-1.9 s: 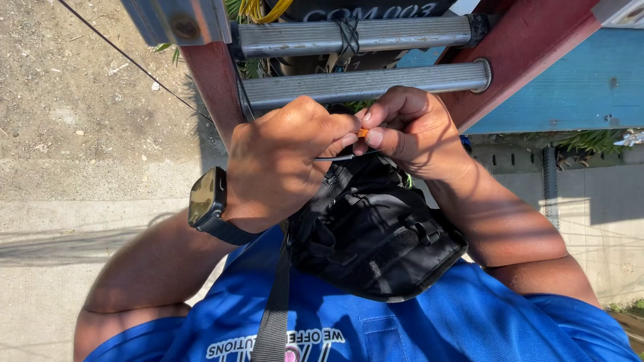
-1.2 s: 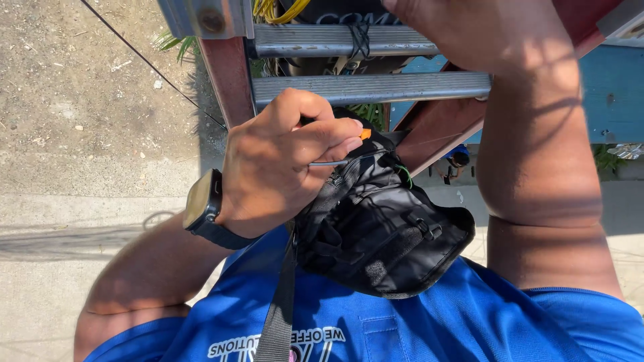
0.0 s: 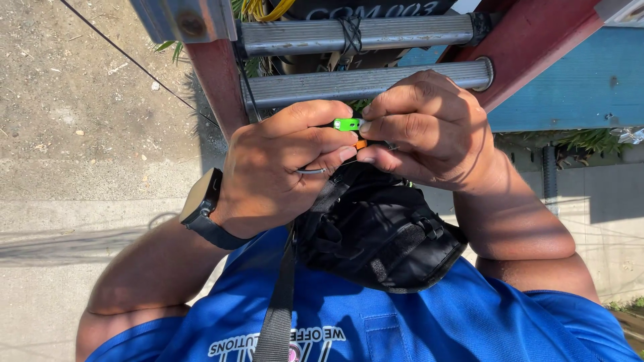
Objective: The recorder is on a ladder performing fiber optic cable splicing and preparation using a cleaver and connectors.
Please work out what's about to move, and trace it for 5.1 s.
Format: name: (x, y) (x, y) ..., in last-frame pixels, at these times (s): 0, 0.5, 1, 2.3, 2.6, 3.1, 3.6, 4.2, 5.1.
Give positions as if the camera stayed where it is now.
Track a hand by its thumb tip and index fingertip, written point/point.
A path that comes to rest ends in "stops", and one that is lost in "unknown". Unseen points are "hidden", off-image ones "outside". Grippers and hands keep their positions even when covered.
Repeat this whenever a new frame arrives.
small orange connector clip: (361, 145) (398, 119) (382, 134) (366, 135) (367, 138) (356, 132) (353, 133) (357, 135) (345, 133)
green and white fiber connector: (349, 125) (350, 129) (345, 134) (353, 132) (354, 137) (348, 134) (356, 137) (366, 138) (354, 142)
thin black fiber optic cable: (311, 172) (299, 162) (288, 155) (306, 166) (318, 178) (312, 172) (315, 166) (318, 165) (327, 154)
left hand: (350, 155)/(351, 142) (350, 149)/(341, 139) (347, 146)/(324, 115) (348, 142)/(339, 107) (351, 142)/(351, 115) (347, 142)/(348, 110) (352, 139)/(348, 120) (361, 150)/(358, 123) (353, 144)/(347, 128)
right hand: (357, 161)/(370, 132) (416, 124)/(419, 110) (393, 147)/(384, 110) (366, 150)/(374, 125) (370, 151)/(381, 126) (353, 159)/(361, 134) (354, 142)/(361, 120) (353, 140)/(379, 124) (354, 158)/(355, 137)

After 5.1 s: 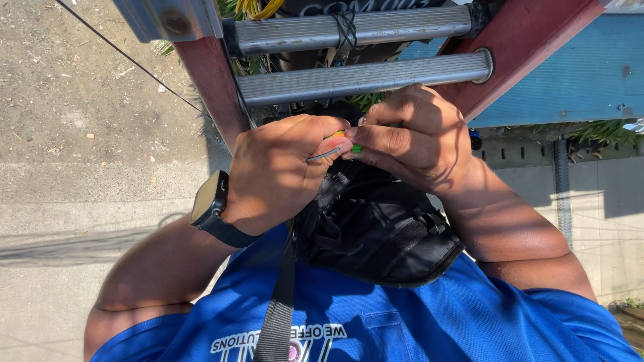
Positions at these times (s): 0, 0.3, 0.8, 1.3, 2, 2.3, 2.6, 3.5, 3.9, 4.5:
small orange connector clip: (340, 133) (343, 130) (334, 134) (319, 134) (321, 133) (322, 133) hidden hidden hidden hidden
green and white fiber connector: (349, 142) (350, 135) (345, 140) (330, 136) (342, 137) (341, 136) (341, 136) (325, 140) hidden hidden
small white cable holder: hidden hidden hidden (346, 154) (343, 153) (343, 152) (347, 140) (399, 144) (369, 148) (361, 151)
thin black fiber optic cable: (323, 155) (320, 152) (314, 156) (303, 141) (315, 139) (316, 143) (316, 148) (300, 149) (311, 167) (309, 168)
left hand: (349, 144)/(342, 128) (354, 144)/(352, 106) (359, 154)/(347, 112) (349, 142)/(336, 132) (344, 135)/(339, 136) (346, 137)/(338, 129) (348, 139)/(340, 128) (347, 152)/(336, 123) (360, 158)/(362, 136) (356, 163)/(356, 148)
right hand: (350, 158)/(349, 138) (360, 147)/(359, 130) (344, 152)/(355, 128) (354, 152)/(354, 139) (351, 160)/(353, 148) (355, 158)/(353, 144) (354, 152)/(361, 135) (395, 149)/(403, 139) (381, 148)/(375, 140) (374, 153)/(365, 143)

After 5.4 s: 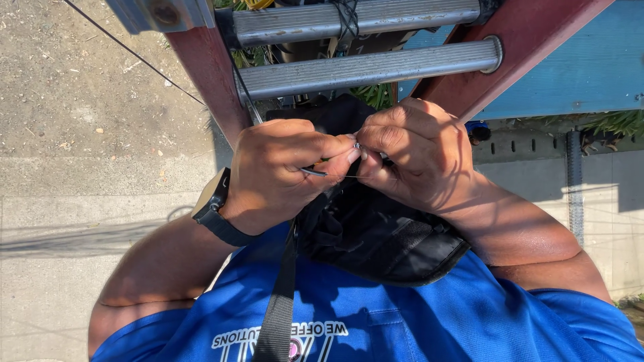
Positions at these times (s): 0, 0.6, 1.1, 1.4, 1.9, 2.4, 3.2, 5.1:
small white cable holder: (357, 146) (361, 153) (360, 147) (362, 140) (359, 137) (352, 131) (348, 143) (342, 137)
thin black fiber optic cable: (313, 172) (309, 165) (301, 179) (318, 195) (326, 194) (331, 190) (298, 172) (308, 180)
left hand: (355, 162)/(353, 148) (352, 162)/(358, 164) (350, 160)/(355, 140) (348, 161)/(358, 143) (343, 154)/(353, 137) (338, 147)/(347, 127) (345, 152)/(344, 137) (336, 148)/(336, 135)
right hand: (356, 152)/(361, 141) (359, 148)/(371, 140) (369, 156)/(359, 147) (368, 150)/(363, 140) (363, 154)/(374, 151) (357, 146)/(366, 137) (362, 146)/(358, 141) unknown

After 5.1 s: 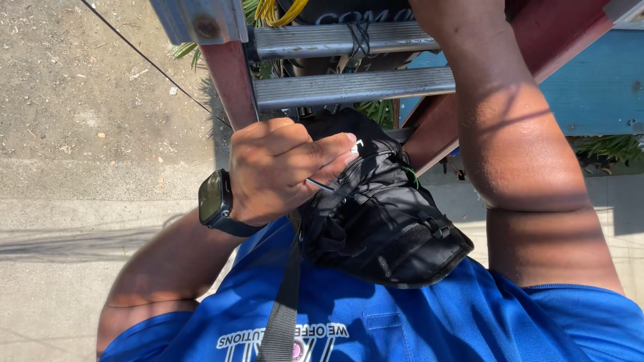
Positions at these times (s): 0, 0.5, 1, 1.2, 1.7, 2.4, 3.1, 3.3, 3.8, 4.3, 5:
small orange connector clip: hidden hidden hidden hidden hidden (320, 153) (337, 119) (368, 50) hidden hidden hidden
green and white fiber connector: hidden hidden hidden hidden (320, 159) (316, 154) (349, 125) (370, 51) (379, 21) outside outside
small white cable holder: (356, 147) (353, 152) (355, 148) (355, 146) hidden hidden (350, 151) (380, 87) outside (378, 98) (360, 171)
thin black fiber optic cable: (323, 186) (313, 192) (313, 186) (314, 184) (307, 166) (303, 153) (316, 141) (288, 131) (317, 117) (320, 99) (351, 129)
left hand: (349, 157)/(352, 144) (353, 168)/(350, 149) (354, 159)/(350, 146) (353, 156)/(350, 141) (355, 150)/(350, 138) (357, 156)/(356, 145) (347, 129)/(352, 74) (334, 137)/(310, 88) (327, 132)/(335, 114) (327, 132)/(317, 136) (358, 179)/(361, 166)

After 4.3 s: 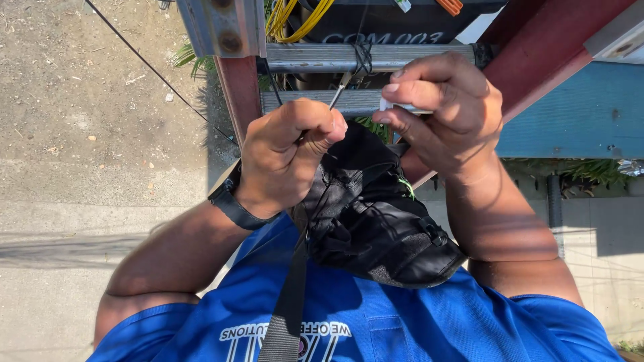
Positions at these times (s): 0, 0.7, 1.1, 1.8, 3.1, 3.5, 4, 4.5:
small white cable holder: (386, 104) (366, 170) (293, 133) (316, 158) (330, 164) (329, 162) (332, 162) (339, 165)
thin black fiber optic cable: (334, 101) (360, 131) (352, 115) (328, 116) (363, 94) (370, 94) (367, 97) (375, 102)
left hand: (339, 131)/(328, 135) (364, 178)/(367, 167) (289, 151)/(292, 131) (310, 172)/(312, 159) (321, 180)/(320, 167) (321, 177)/(319, 165) (332, 180)/(326, 162) (335, 186)/(334, 167)
right hand: (374, 112)/(390, 90) (370, 147)/(352, 125) (384, 155)/(371, 143) (342, 174)/(342, 156) (348, 170)/(344, 151) (345, 166)/(340, 152) (338, 165)/(334, 153) (344, 169)/(340, 157)

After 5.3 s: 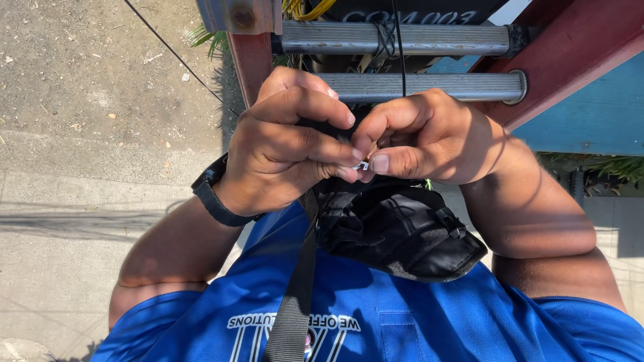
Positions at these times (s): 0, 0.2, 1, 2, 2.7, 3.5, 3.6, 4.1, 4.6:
small white cable holder: (362, 166) (360, 167) (363, 154) (367, 154) (354, 151) (363, 174) (369, 179) (374, 176) (369, 169)
thin black fiber optic cable: (404, 85) (404, 84) (395, 88) (383, 73) (382, 90) (370, 107) (375, 110) (378, 104) (372, 103)
left hand: (357, 182)/(355, 164) (356, 183)/(354, 165) (361, 168)/(361, 155) (363, 156)/(360, 155) (357, 158)/(347, 148) (367, 181)/(358, 168) (376, 186)/(363, 172) (377, 173)/(368, 167) (374, 162)/(365, 169)
right hand: (376, 164)/(364, 160) (374, 168)/(364, 160) (371, 160)/(365, 147) (377, 164)/(383, 145) (363, 159)/(371, 141) (380, 195)/(375, 174) (383, 187)/(383, 171) (386, 181)/(388, 169) (381, 169)/(379, 161)

